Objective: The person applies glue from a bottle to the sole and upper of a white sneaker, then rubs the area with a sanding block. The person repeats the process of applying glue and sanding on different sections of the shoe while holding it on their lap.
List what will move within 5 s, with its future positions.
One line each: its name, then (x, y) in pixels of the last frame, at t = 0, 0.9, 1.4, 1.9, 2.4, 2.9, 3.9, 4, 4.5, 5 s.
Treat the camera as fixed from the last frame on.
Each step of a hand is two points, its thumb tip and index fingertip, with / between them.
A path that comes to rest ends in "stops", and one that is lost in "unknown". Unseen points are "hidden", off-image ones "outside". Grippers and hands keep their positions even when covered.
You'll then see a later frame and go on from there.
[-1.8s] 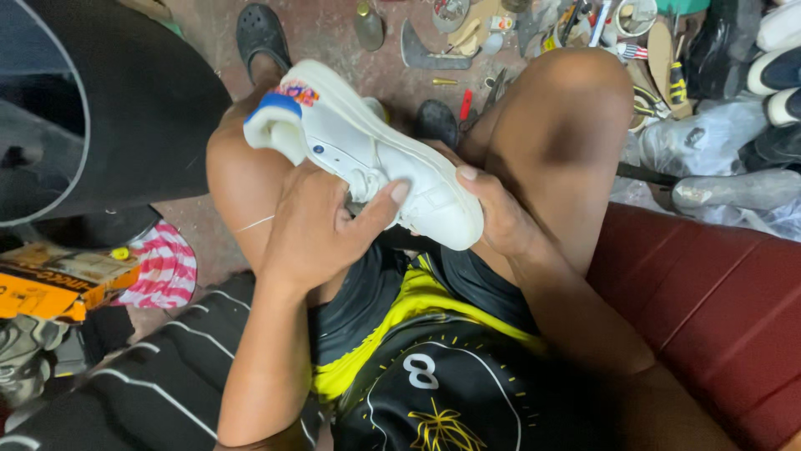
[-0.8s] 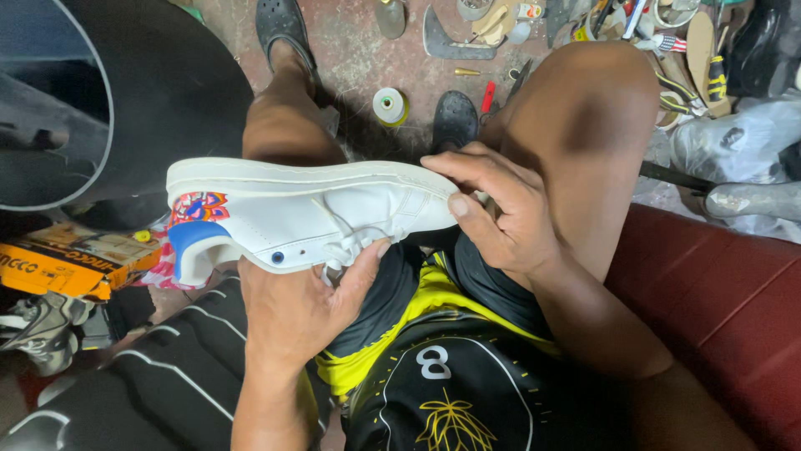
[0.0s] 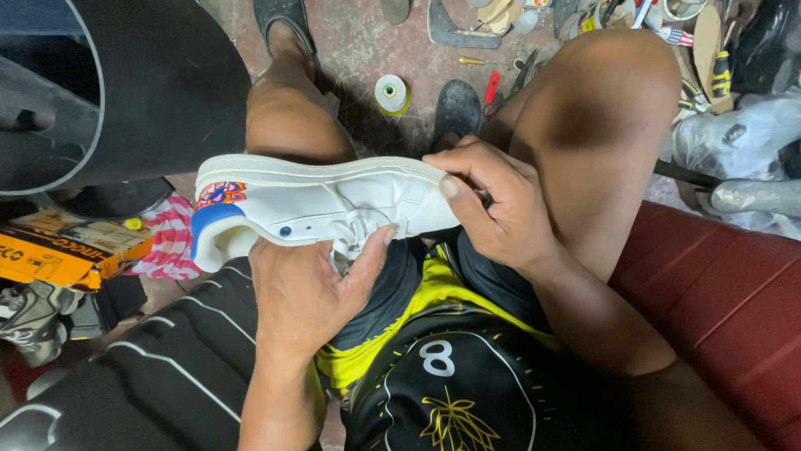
white sneaker with blue heel and floral patch: (328, 204) (346, 218) (337, 208) (354, 58) (387, 27) (400, 20) (388, 98) (384, 128) (345, 176) (344, 176)
translucent glue bottle with thin nozzle: (526, 21) (526, 21) (526, 21) (526, 21) (526, 21) outside outside outside (459, 117) (430, 152)
left hand: (385, 231)/(365, 215) (403, 264)/(390, 215) (363, 236)/(358, 214) (355, 75)/(352, 73) (365, 44)/(361, 38) (402, 38)/(391, 36) (428, 127)/(419, 105) (423, 147)/(416, 128) (369, 166)/(375, 172) (375, 168)/(372, 173)
right hand: (445, 178)/(435, 162) (488, 151)/(484, 172) (568, 106)/(556, 133) (588, 138)/(580, 129) (517, 126)/(516, 125) (539, 58)/(556, 44) outside outside (555, 144)/(578, 117) (518, 157)/(540, 115)

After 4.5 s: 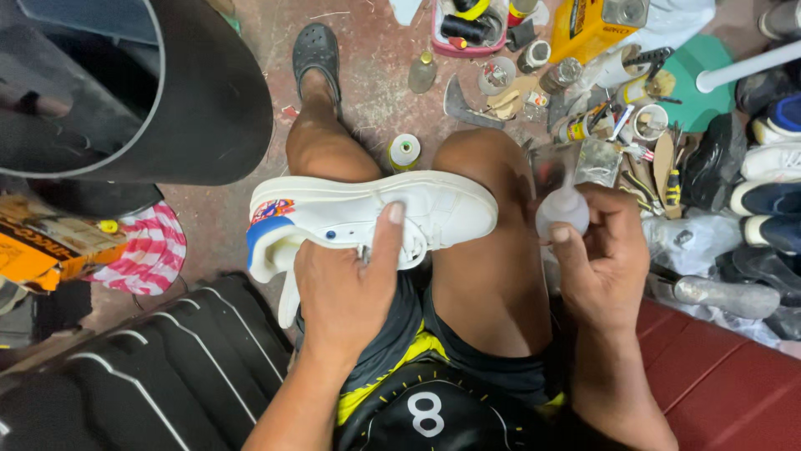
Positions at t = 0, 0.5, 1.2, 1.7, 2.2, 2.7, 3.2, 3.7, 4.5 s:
translucent glue bottle with thin nozzle: (563, 213) (546, 227) (526, 227) (525, 224) (526, 230) (524, 228) (527, 230) (538, 233) (563, 239)
right hand: (558, 224)/(577, 204) (529, 231)/(558, 199) (515, 231)/(528, 201) (509, 228)/(524, 198) (511, 235)/(524, 202) (513, 235)/(524, 202) (518, 235)/(528, 203) (523, 241)/(536, 210) (545, 240)/(568, 212)

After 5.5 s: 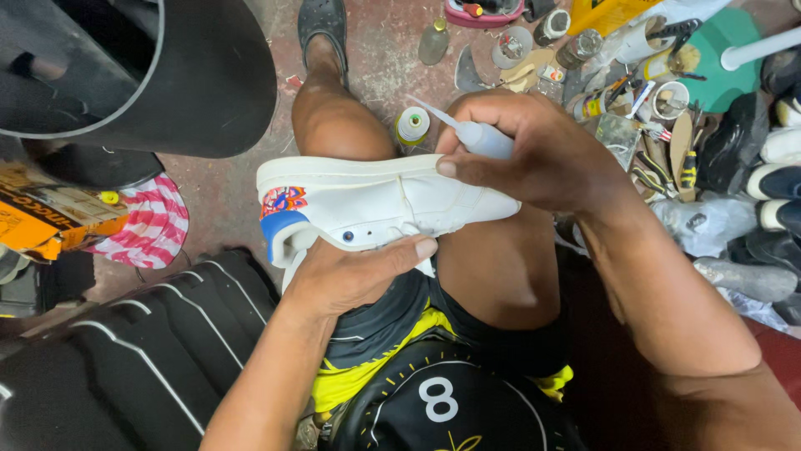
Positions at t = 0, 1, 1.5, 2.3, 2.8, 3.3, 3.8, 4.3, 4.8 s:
white sneaker with blue heel and floral patch: (382, 200) (383, 211) (362, 233) (368, 222) (369, 219) stops
translucent glue bottle with thin nozzle: (484, 140) (471, 146) (522, 137) (550, 208) (549, 213) (542, 213) (542, 213) (540, 213) (547, 215)
left hand: (426, 251)/(438, 186) (426, 232)/(439, 212) (415, 251)/(426, 229) (411, 210)/(415, 209) (414, 213)/(416, 209) stops
right hand: (443, 170)/(452, 158) (434, 184)/(449, 174) (495, 150)/(504, 118) (524, 205)/(560, 179) (523, 209)/(554, 190) (519, 212)/(545, 191) (520, 207)/(544, 191) (520, 208)/(542, 195) (528, 212)/(549, 196)

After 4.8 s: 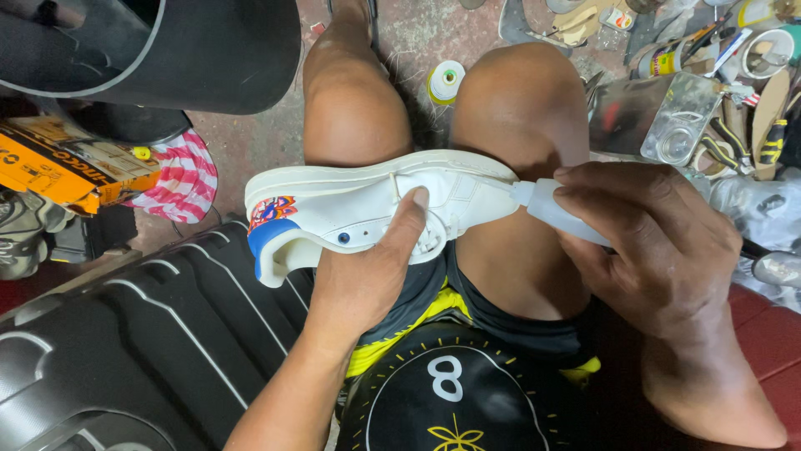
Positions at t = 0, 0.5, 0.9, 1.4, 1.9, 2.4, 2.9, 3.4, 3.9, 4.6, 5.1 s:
white sneaker with blue heel and floral patch: (376, 203) (376, 203) (377, 204) (390, 224) (384, 231) (378, 231) (382, 234) (380, 240) (376, 237) (371, 230) (374, 219)
translucent glue bottle with thin nozzle: (564, 210) (577, 216) (616, 219) (532, 148) (511, 154) (507, 157) (489, 147) (478, 162) (474, 159) (469, 157) (543, 153)
left hand: (422, 202)/(423, 191) (419, 200)/(421, 190) (421, 203)/(423, 192) (448, 271)/(454, 227) (441, 281)/(448, 217) (437, 283)/(445, 222) (439, 276)/(448, 241) (446, 278)/(448, 255) (442, 275)/(447, 249) (437, 274)/(440, 236) (418, 244)/(422, 226)
right hand: (545, 204)/(567, 189) (557, 207)/(581, 196) (584, 213)/(634, 188) (487, 171)/(494, 144) (475, 198)/(469, 170) (470, 199)/(468, 175) (444, 189)/(455, 164) (447, 202)/(451, 185) (446, 198)/(449, 189) (439, 196)/(450, 179) (494, 199)/(493, 172)

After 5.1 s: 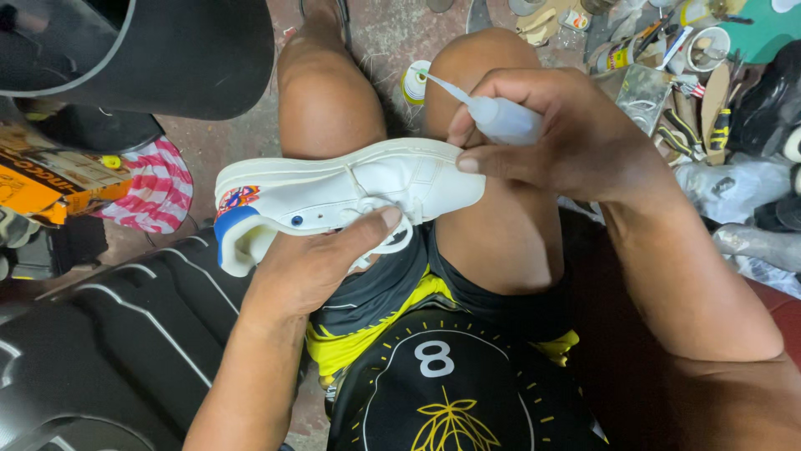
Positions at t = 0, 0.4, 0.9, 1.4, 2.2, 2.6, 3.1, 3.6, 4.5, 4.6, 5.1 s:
white sneaker with blue heel and floral patch: (348, 194) (349, 190) (341, 185) (347, 180) (349, 184) (349, 184) (352, 187) (365, 190) (368, 191) (367, 191) (365, 205)
translucent glue bottle with thin nozzle: (506, 120) (498, 126) (549, 135) (562, 169) (557, 166) (559, 165) (589, 165) (504, 106) (497, 101) (499, 99) (488, 109)
left hand: (392, 217)/(396, 202) (397, 215)/(400, 199) (374, 197)/(385, 187) (378, 194)/(388, 186) (381, 203)/(385, 179) (382, 205)/(385, 175) (390, 207)/(393, 180) (431, 222)/(433, 162) (444, 234)/(442, 149) (439, 231)/(438, 161) (442, 245)/(440, 185)
right hand: (463, 168)/(460, 142) (460, 156)/(461, 126) (518, 149)/(537, 107) (533, 174)/(574, 145) (531, 168)/(565, 139) (533, 164)/(566, 140) (552, 169)/(590, 132) (470, 127)/(483, 90) (464, 136)/(471, 97) (463, 136)/(470, 97) (454, 146)/(464, 112)

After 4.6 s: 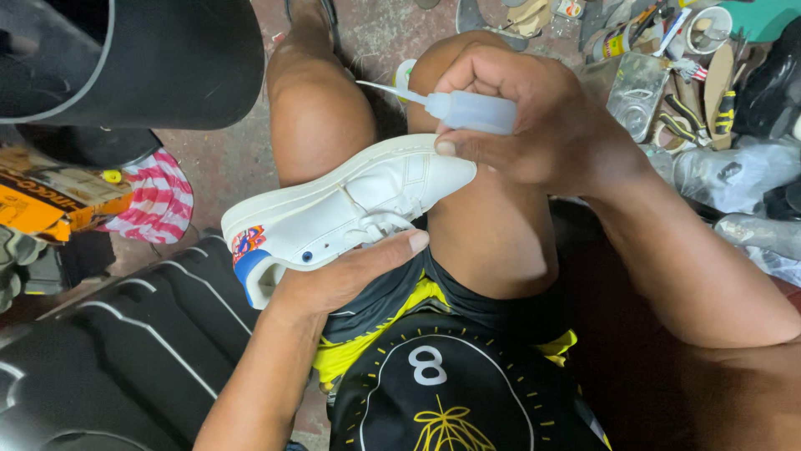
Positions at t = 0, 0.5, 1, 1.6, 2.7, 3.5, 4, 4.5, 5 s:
white sneaker with blue heel and floral patch: (347, 209) (346, 222) (330, 250) (318, 268) (326, 236) (355, 204) (394, 189) (338, 173) (326, 160)
translucent glue bottle with thin nozzle: (476, 111) (466, 122) (444, 151) (418, 194) (434, 198) (481, 156) (497, 123) (448, 125) (459, 139)
left hand: (420, 247)/(419, 175) (427, 259)/(423, 198) (423, 270)/(415, 206) (409, 297)/(403, 264) (410, 289)/(401, 253) (435, 250)/(428, 221) (295, 197)/(371, 174) (272, 221)/(317, 146) (318, 218)/(329, 154)
right hand: (441, 150)/(446, 110) (433, 160)/(441, 126) (414, 188)/(419, 148) (390, 233)/(389, 191) (400, 240)/(403, 193) (446, 175)/(450, 148) (479, 153)/(456, 112) (411, 140)/(414, 117) (444, 151)/(455, 116)

